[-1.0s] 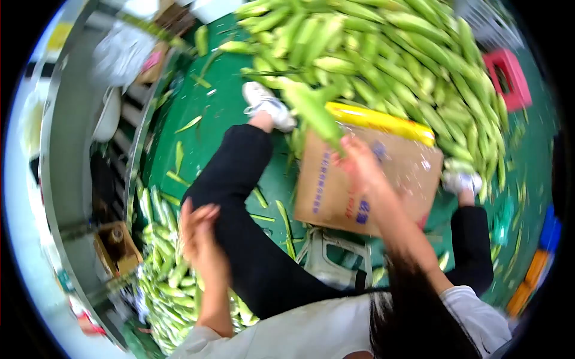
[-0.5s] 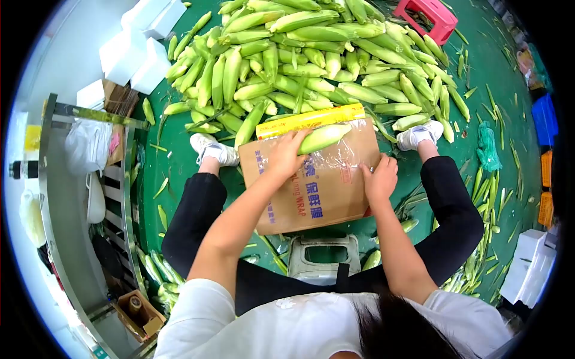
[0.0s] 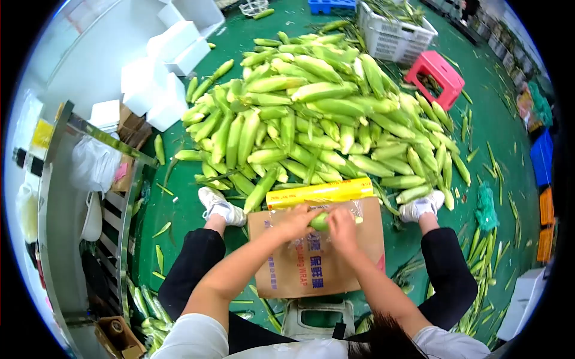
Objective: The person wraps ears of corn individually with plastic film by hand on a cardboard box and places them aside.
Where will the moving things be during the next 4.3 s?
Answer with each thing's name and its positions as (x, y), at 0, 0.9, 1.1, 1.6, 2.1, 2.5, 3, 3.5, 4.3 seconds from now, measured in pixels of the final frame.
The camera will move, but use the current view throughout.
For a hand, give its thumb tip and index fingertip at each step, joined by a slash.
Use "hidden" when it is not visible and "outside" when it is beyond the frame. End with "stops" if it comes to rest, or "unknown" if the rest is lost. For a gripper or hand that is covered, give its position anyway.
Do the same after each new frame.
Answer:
ear of corn in green husk: (329, 220) (314, 245) (314, 220) (328, 252) (335, 294) (170, 340) outside hidden hidden
ear of corn in green husk: (261, 189) (261, 189) (261, 189) (261, 189) (261, 189) (261, 189) (295, 200) (333, 211) (321, 223)
left hand: (313, 232)/(322, 209) (310, 233)/(315, 222) (311, 182)/(308, 171) (346, 231)/(354, 221) (316, 271)/(310, 247) outside/(180, 356) outside (290, 270)/(279, 240) (317, 236)/(323, 218)
right hand: (329, 223)/(334, 215) (325, 236)/(323, 225) (320, 193)/(324, 184) (318, 267)/(306, 250) (333, 289)/(315, 277) (248, 185)/(246, 179) (278, 179)/(264, 173) (376, 217)/(371, 216) (325, 234)/(333, 221)

